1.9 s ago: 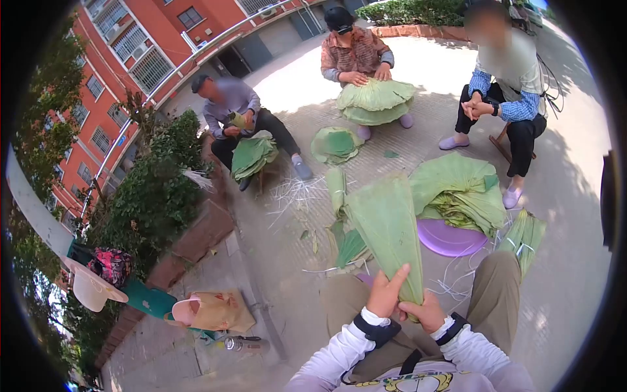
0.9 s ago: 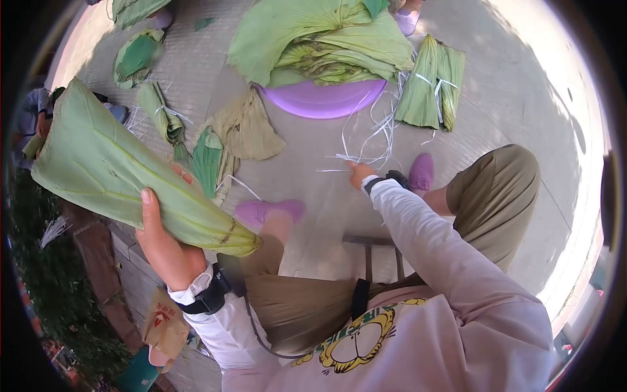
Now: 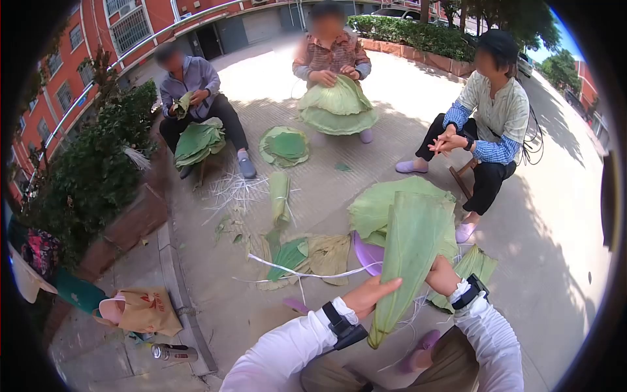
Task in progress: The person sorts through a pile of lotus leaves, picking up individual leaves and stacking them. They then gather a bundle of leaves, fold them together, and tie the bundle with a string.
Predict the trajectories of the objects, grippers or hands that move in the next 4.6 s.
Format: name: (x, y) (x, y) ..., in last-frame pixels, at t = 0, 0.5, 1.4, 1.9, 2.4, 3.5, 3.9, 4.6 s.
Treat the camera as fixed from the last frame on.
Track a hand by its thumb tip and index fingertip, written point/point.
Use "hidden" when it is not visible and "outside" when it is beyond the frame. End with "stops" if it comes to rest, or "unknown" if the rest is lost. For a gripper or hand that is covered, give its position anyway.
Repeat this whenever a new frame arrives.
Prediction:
folded lotus leaf bundle: (407, 257) (403, 235) (400, 243) (394, 241) (420, 259) (409, 254) (400, 244) (388, 236)
white plastic string: (328, 275) (427, 256) (427, 255) (420, 254) (383, 275) (381, 271) (368, 257) (414, 254)
left hand: (399, 279)/(408, 278) (397, 254)/(406, 249) (397, 260)/(399, 253) (393, 262)/(394, 253) (401, 287)/(401, 276) (403, 277)/(396, 270) (397, 259)/(395, 255) (383, 249)/(381, 245)
right hand: (412, 272)/(408, 262) (439, 263)/(431, 259) (454, 257)/(449, 249) (464, 244)/(455, 245) (407, 298)/(404, 296) (418, 298)/(418, 296) (424, 291)/(421, 288) (431, 280)/(427, 274)

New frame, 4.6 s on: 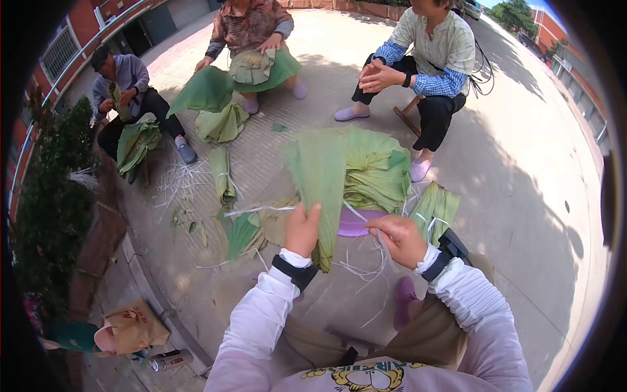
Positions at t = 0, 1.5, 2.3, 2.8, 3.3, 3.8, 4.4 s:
folded lotus leaf bundle: (321, 191) (330, 202) (388, 267) (381, 265) (367, 258) (382, 283) (372, 262)
white plastic string: (348, 207) (356, 218) (365, 246) (358, 238) (345, 229) (351, 248) (337, 233)
left hand: (317, 206)/(317, 202) (326, 209)/(330, 201) (376, 271)/(375, 260) (371, 266)/(364, 264) (358, 250)/(357, 243) (365, 271)/(367, 266) (356, 244)/(354, 238)
right hand: (377, 232)/(371, 226) (383, 218)/(376, 223) (360, 230)/(359, 232) (365, 233)/(356, 224) (359, 235)/(350, 236) (364, 253)/(352, 245) (360, 241)/(348, 233)

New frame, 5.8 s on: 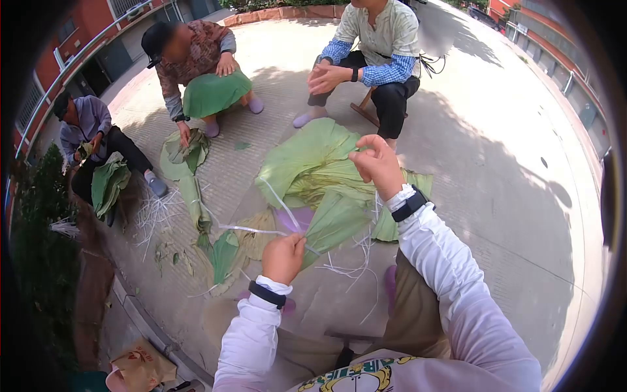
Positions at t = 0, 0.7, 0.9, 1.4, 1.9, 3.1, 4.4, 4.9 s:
folded lotus leaf bundle: (331, 225) (328, 224) (324, 227) (329, 249) (339, 320) (353, 324) stops
white plastic string: (297, 233) (294, 233) (296, 233) (306, 238) (350, 290) (336, 294) (336, 303) (343, 314)
left hand: (304, 240)/(300, 243) (306, 242)/(301, 245) (300, 243)/(296, 243) (306, 244)/(306, 239) (337, 296)/(339, 293) (329, 301)/(330, 292) (320, 301)/(321, 294) (291, 313)/(290, 309)
right hand: (352, 156)/(360, 147) (353, 157)/(360, 147) (351, 159)/(358, 147) (316, 228)/(318, 219) (357, 324)/(359, 310) (343, 287)/(342, 287) (350, 303)/(353, 303) (370, 301)/(373, 296)

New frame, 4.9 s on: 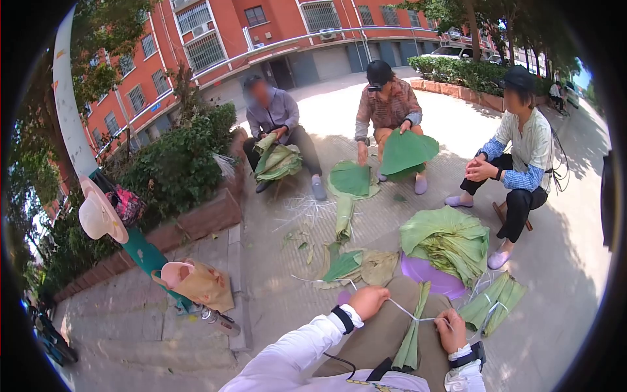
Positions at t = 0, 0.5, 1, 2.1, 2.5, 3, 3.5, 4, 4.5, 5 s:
folded lotus leaf bundle: (412, 333) (409, 334) (408, 334) (410, 338) (409, 336) (409, 340) (407, 340) (407, 344) (408, 341) (404, 318)
white plastic string: (415, 319) (417, 308) (418, 308) (420, 313) (420, 315) (418, 320) (414, 327) (420, 321) (423, 311) (393, 301)
left hand: (387, 298)/(387, 297) (418, 291)/(426, 283) (417, 299)/(423, 283) (417, 317)/(421, 309) (413, 317)/(414, 318) (416, 313)/(415, 317) (415, 312)/(415, 310) (416, 315)/(415, 308) (415, 320)/(419, 303) (407, 304)/(402, 281)
right hand: (437, 321)/(440, 320) (420, 312)/(420, 310) (420, 310)/(421, 310) (423, 311)/(425, 311) (424, 314)/(428, 310) (419, 320)/(420, 317) (416, 333)/(417, 331) (414, 330)/(416, 329) (419, 325)/(420, 327) (426, 337)/(418, 328)

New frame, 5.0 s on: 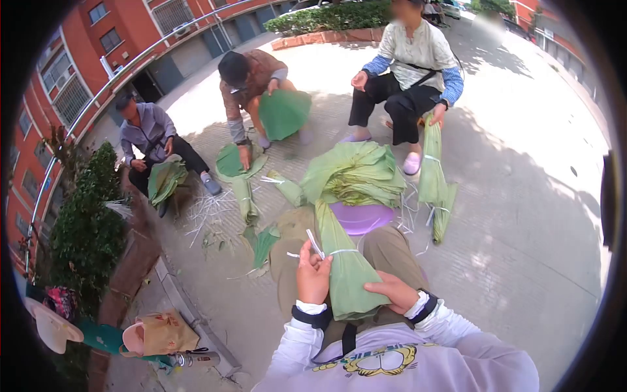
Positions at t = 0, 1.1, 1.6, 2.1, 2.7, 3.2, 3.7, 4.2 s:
folded lotus leaf bundle: (345, 267) (433, 205) stops
white plastic string: (328, 254) (433, 206) stops
left hand: (331, 258)/(313, 238) (305, 345)/(298, 326) (311, 346)/(310, 336) (310, 347)/(309, 336) (310, 346)/(310, 335) (308, 346)/(311, 335) (310, 345)/(311, 333) (256, 268)/(264, 261)
right hand: (369, 282)/(356, 275) (416, 240)/(416, 240) (401, 261)/(402, 262) (404, 267)/(407, 265) (406, 269)/(409, 267) (404, 270)/(407, 268) (408, 268)/(408, 267) (409, 268)/(412, 269)

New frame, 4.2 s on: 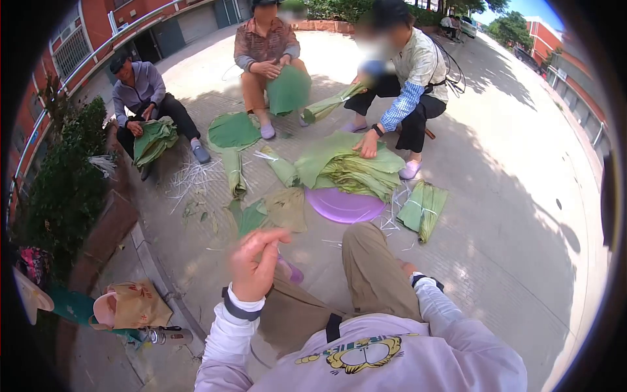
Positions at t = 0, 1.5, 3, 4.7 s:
left hand: (273, 240)/(282, 233) (271, 143)/(276, 140) (283, 140)/(287, 139) (290, 143)/(294, 141)
right hand: (396, 262)/(399, 264) (349, 176)/(351, 175) (347, 152)/(344, 149) (341, 162)/(342, 153)

